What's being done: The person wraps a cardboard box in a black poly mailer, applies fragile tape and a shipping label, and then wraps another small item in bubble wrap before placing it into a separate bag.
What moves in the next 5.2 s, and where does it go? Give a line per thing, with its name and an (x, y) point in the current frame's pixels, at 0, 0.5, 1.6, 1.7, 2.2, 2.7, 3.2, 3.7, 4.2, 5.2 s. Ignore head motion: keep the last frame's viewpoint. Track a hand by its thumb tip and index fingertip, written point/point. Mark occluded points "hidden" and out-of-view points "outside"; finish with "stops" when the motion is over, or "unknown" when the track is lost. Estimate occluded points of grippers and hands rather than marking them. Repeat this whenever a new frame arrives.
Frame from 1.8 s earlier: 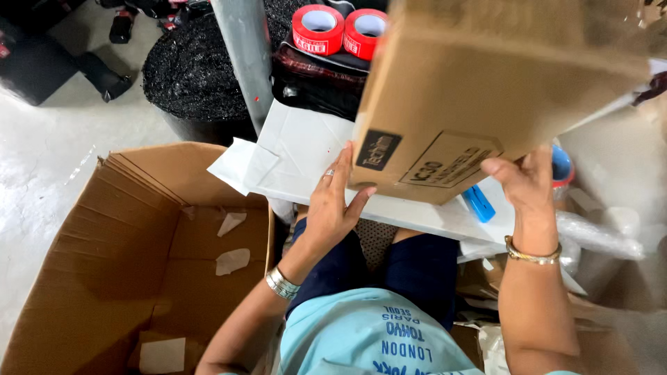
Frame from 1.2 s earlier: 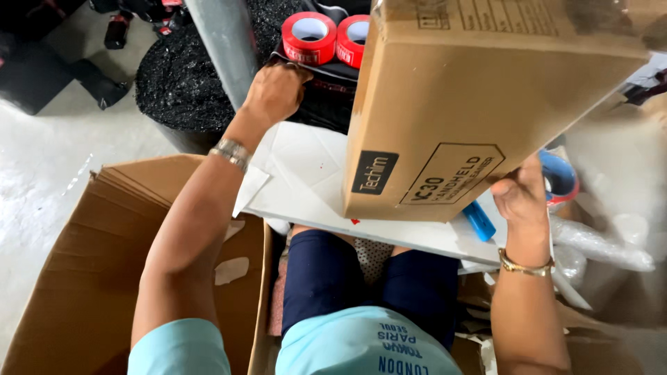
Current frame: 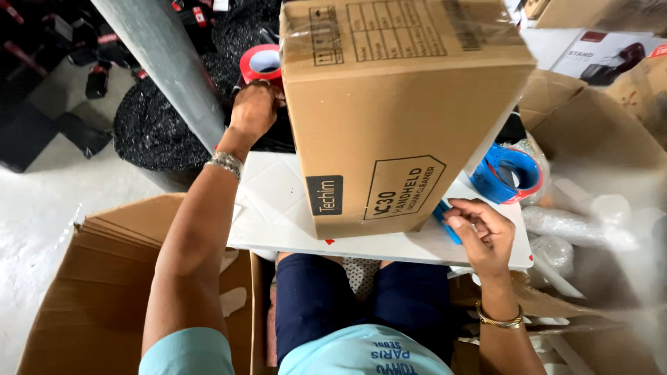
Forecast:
black poly mailer: (273, 123) (279, 124) (248, 369) outside outside outside outside (374, 132) (386, 115) (410, 95)
blue utility knife: (448, 221) (448, 224) hidden hidden (455, 251) stops
left hand: (276, 103)/(280, 100) (278, 93)/(278, 91) outside/(380, 368) outside outside (245, 284)/(255, 264) (226, 278)/(227, 238) (259, 32)/(262, 26) (264, 11)/(245, 25) (285, 92)/(287, 107)
right hand: (454, 218)/(454, 203) (452, 221)/(451, 207) (387, 366)/(385, 312) outside/(376, 350) (477, 340)/(478, 323) (612, 363)/(566, 331) (595, 198)/(590, 177) (472, 16)/(478, 38) (475, 16)/(458, 17) (462, 82)/(457, 57)

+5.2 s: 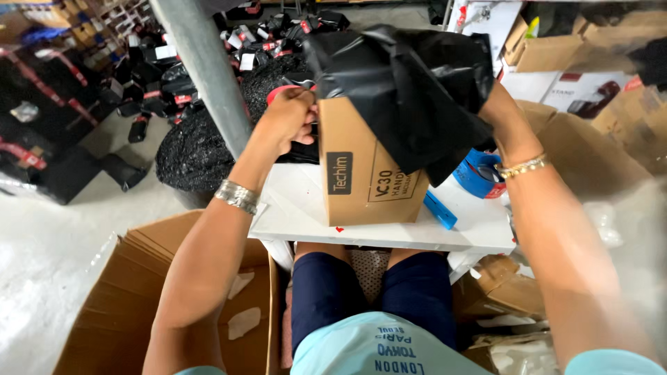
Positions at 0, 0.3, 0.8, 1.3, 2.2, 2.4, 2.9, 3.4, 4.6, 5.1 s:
brown cardboard vacuum cleaner box: (365, 177) (365, 177) (365, 177) (365, 177) (365, 177) (365, 177) (365, 177) (365, 177) (380, 210) (380, 213)
black poly mailer: (406, 92) (389, 97) (396, 101) (373, 42) (377, 78) (384, 81) (369, 96) (368, 107) (383, 115) (379, 124)
left hand: (312, 96)/(313, 108) (308, 106)/(317, 110) (301, 109)/(309, 123) (306, 108)/(316, 118) (310, 131)/(317, 139) (307, 130)/(313, 140) (312, 157)/(320, 159) (311, 167)/(318, 172) (347, 151)/(328, 113) (358, 208)/(336, 166)
right hand: (447, 84)/(441, 66) (449, 91)/(457, 85) (481, 152)/(468, 144) (496, 60)/(489, 44) (439, 119)/(432, 105) (434, 137)/(433, 113) (430, 146)/(426, 124) (429, 164)/(423, 140) (428, 133)/(446, 91) (400, 193)/(416, 159)

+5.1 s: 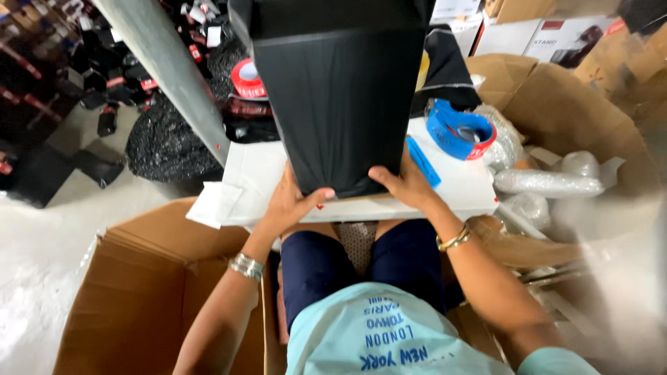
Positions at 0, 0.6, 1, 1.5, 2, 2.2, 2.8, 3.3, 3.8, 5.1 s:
brown cardboard vacuum cleaner box: (348, 187) (347, 193) (351, 208) (349, 205) (366, 201) (366, 197) (357, 197) (356, 199) (328, 211) (331, 212)
black poly mailer: (342, 99) (336, 127) (337, 136) (335, 136) (337, 134) (334, 128) (331, 129) (335, 131) (328, 134) (325, 138)
left hand: (331, 190)/(303, 149) (318, 231)/(290, 176) (303, 234)/(283, 199) (293, 229)/(289, 225) (357, 224)/(342, 182) (357, 222)/(341, 180) (347, 219)/(326, 186) (344, 217)/(328, 190) (294, 235)/(285, 216) (278, 249)/(288, 261)
right hand: (371, 169)/(385, 131) (415, 209)/(402, 155) (411, 210)/(410, 181) (417, 188)/(419, 187) (413, 189)/(410, 173) (415, 174)/(416, 168) (409, 177)/(414, 173) (415, 196)/(424, 199) (397, 204)/(400, 187) (424, 232)/(413, 242)

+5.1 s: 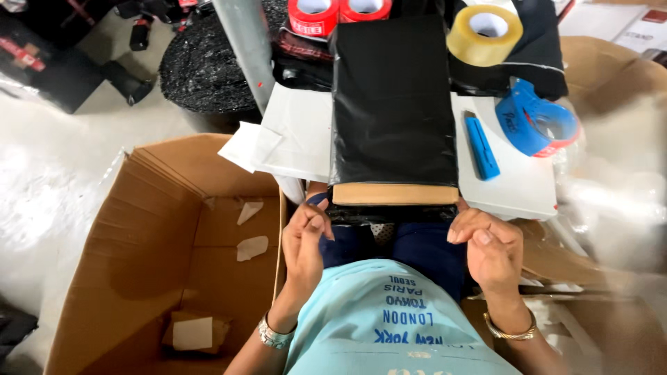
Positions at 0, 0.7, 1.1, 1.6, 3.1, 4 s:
brown cardboard vacuum cleaner box: (396, 195) (393, 197) (396, 206) (404, 218) (404, 214) (397, 211)
black poly mailer: (394, 104) (390, 111) (392, 116) (402, 124) (401, 119) (393, 111)
left hand: (315, 216)/(323, 231) (304, 216)/(314, 230) (269, 199)/(282, 214) (304, 220)/(299, 217) (340, 222)/(332, 204) (361, 215)/(358, 179)
right hand: (480, 234)/(463, 240) (442, 243)/(433, 237) (546, 220)/(510, 237) (490, 234)/(509, 218) (476, 220)/(484, 202) (444, 210)/(448, 181)

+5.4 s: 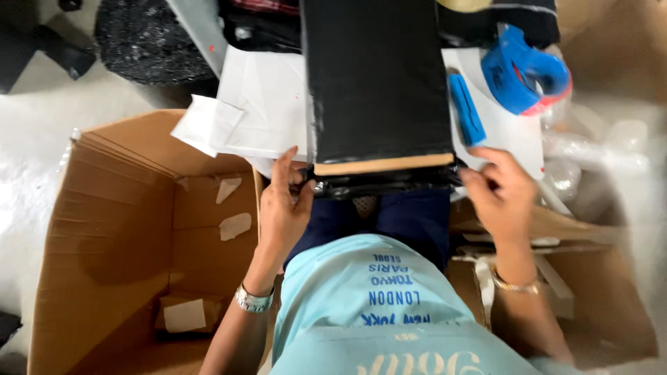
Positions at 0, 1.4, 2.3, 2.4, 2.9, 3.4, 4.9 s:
brown cardboard vacuum cleaner box: (384, 165) (379, 171) (379, 176) (382, 176) (391, 157) (394, 120) (375, 236)
black poly mailer: (377, 81) (376, 85) (386, 82) (388, 84) (415, 79) (426, 214) (392, 145)
left hand: (311, 185)/(292, 149) (298, 204)/(304, 189) (308, 205)/(326, 195) (312, 202)/(323, 195) (302, 215)/(302, 202) (259, 200)/(251, 201) (308, 224)/(291, 157)
right hand: (466, 171)/(472, 155) (493, 252)/(488, 250) (467, 199)/(445, 187) (464, 198)/(449, 188) (514, 190)/(511, 176) (555, 149)/(551, 149) (451, 219)/(444, 174)

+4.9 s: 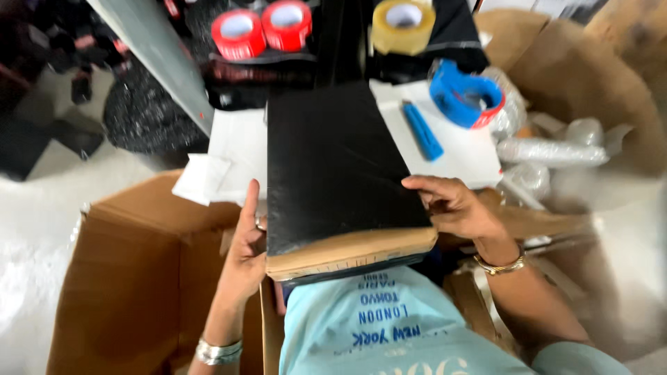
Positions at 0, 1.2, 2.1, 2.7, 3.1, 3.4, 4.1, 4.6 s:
black poly mailer: (339, 167) (325, 147) stops
blue tape dispenser with red tape: (466, 96) (455, 88) (414, 220) (381, 251) (372, 270) (361, 283) (328, 329) (284, 343)
left hand: (286, 252)/(263, 192) (258, 224)/(272, 207) (349, 245)/(363, 186) (345, 247)/(349, 239) (304, 222)/(298, 217) (307, 280)/(318, 253) (315, 290)/(312, 285) (291, 254)/(286, 259)
right hand: (422, 225)/(407, 185) (469, 107)/(491, 73) (463, 212)/(441, 210) (445, 229)/(423, 225) (445, 245)/(423, 254) (423, 268)/(399, 271) (422, 274)/(396, 278) (444, 297)/(429, 260)

